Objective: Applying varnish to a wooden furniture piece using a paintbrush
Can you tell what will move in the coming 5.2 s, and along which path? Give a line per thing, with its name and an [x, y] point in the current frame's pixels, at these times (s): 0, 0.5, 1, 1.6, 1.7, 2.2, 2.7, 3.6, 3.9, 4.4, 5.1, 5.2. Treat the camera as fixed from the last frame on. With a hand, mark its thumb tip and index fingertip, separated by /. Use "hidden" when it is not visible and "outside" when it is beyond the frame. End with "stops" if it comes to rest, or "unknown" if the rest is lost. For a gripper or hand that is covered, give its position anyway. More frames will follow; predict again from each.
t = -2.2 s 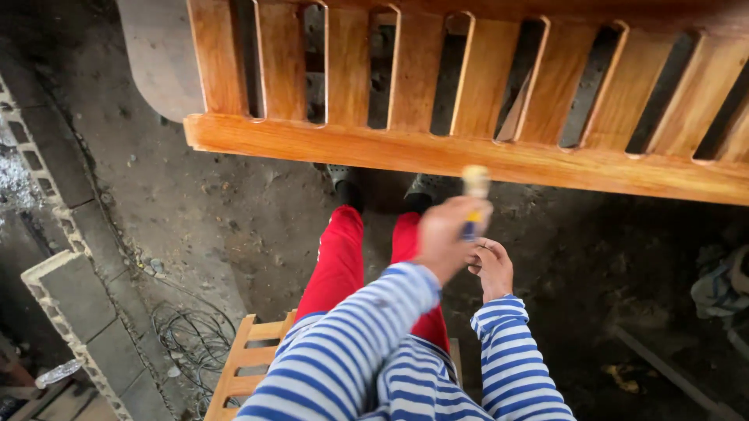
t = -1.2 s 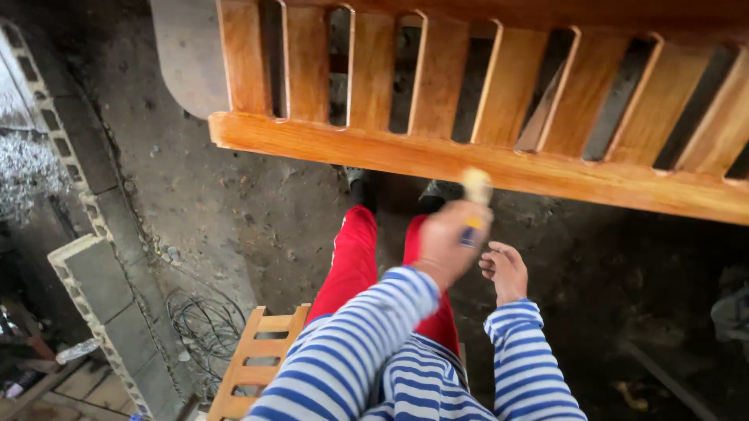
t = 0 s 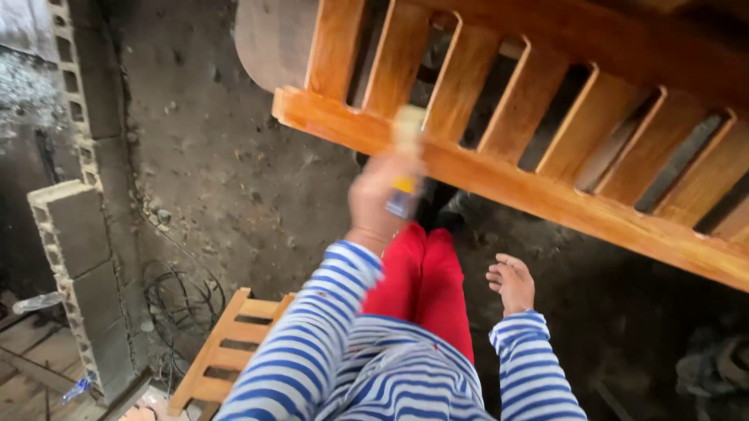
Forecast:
paintbrush with yellow and blue handle: [405, 164] [415, 183] [297, 129] [570, 243] [549, 222] [504, 214] [657, 267] [693, 313] [500, 202] [544, 232] [309, 135] [346, 144]
left hand: [416, 171]/[417, 173] [426, 196]/[422, 191] [315, 137]/[313, 136] [574, 255]/[573, 247] [557, 239]/[555, 229] [511, 218]/[513, 223] [662, 280]/[663, 272] [704, 321]/[704, 311] [521, 209]/[517, 202] [559, 242]/[554, 242] [320, 133]/[315, 125] [363, 146]/[362, 140]
right hand: [499, 266]/[499, 258] [488, 264]/[488, 257] [489, 256]/[488, 247] [538, 289]/[536, 282] [550, 295]/[548, 287] [584, 311]/[581, 302] [591, 327]/[590, 320] [593, 326]/[592, 318] [588, 321]/[586, 313] [554, 298]/[550, 290] [529, 293]/[527, 285] [525, 289]/[523, 282]

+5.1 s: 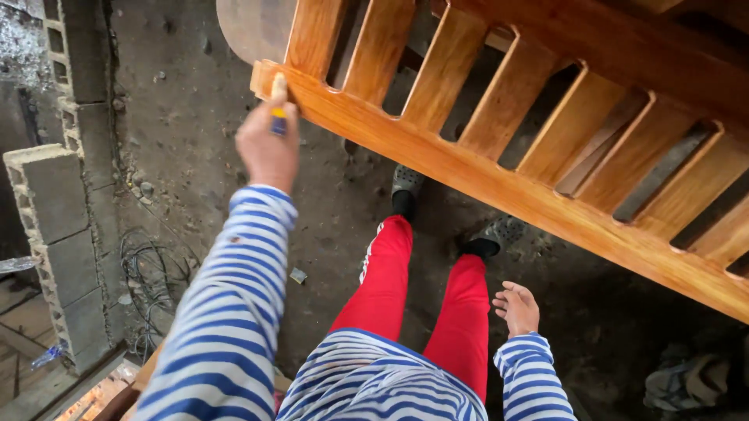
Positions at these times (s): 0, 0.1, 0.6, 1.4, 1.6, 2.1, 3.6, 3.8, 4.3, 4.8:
paintbrush with yellow and blue handle: [279, 105] [317, 119] [423, 174] [378, 71] [356, 131] hidden [698, 156] [676, 134] [554, 245] [571, 194]
left hand: [291, 105]/[285, 96] [336, 122]/[335, 116] [439, 185]/[441, 169] [365, 90]/[397, 69] [356, 139]/[364, 136] outside [731, 166]/[723, 158] [675, 149]/[693, 143] [560, 258]/[561, 249] [556, 217]/[584, 206]
right hand: [505, 292]/[504, 284] [501, 288]/[500, 280] [497, 283]/[496, 275] [470, 273]/[468, 265] [468, 266]/[466, 257] [473, 273]/[470, 266] [537, 319]/[533, 309] [542, 318]/[539, 309] [540, 315]/[540, 307] [540, 325]/[539, 317]

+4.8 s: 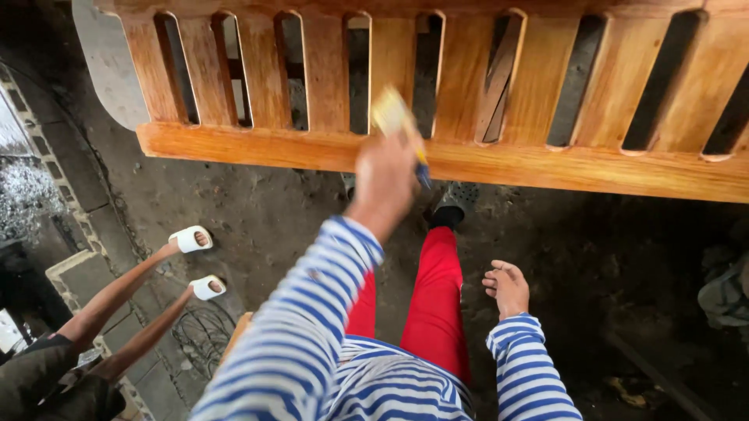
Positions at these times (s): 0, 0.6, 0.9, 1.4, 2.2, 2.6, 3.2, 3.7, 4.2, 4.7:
paintbrush with yellow and blue handle: [404, 136] [412, 181] [266, 190] [457, 188] [169, 151] [255, 183] [286, 178] [143, 128] [123, 136] [129, 83]
left hand: [404, 162]/[418, 142] [418, 192]/[409, 183] [280, 186]/[278, 186] [466, 197]/[461, 187] [178, 152]/[185, 156] [264, 189]/[258, 184] [295, 182]/[289, 176] [157, 138]/[157, 133] [140, 143]/[131, 136] [139, 111]/[141, 88]
right hand: [494, 273]/[493, 265] [502, 270]/[500, 264] [506, 263]/[505, 255] [500, 259]/[499, 252] [438, 244]/[438, 237] [426, 235]/[428, 228] [447, 244]/[448, 237] [417, 243]/[418, 235] [409, 235]/[411, 227] [406, 241]/[406, 234]

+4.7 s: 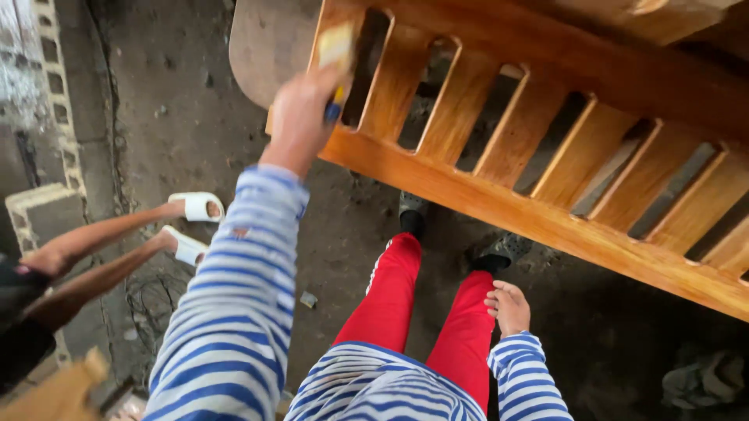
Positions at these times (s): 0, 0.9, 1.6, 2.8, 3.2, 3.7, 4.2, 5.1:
paintbrush with yellow and blue handle: [336, 72] [641, 311] [705, 324] outside [706, 303] [550, 308] [592, 333] [703, 354]
left hand: [328, 103]/[347, 82] [647, 327]/[647, 318] [712, 340]/[707, 327] outside [720, 317]/[703, 306] [549, 311]/[535, 303] [589, 335]/[584, 327] [708, 364]/[687, 348]
right hand: [499, 292]/[494, 282] [563, 335]/[563, 327] [594, 356]/[592, 346] [668, 364]/[665, 351] [721, 376]/[717, 364] outside outside outside

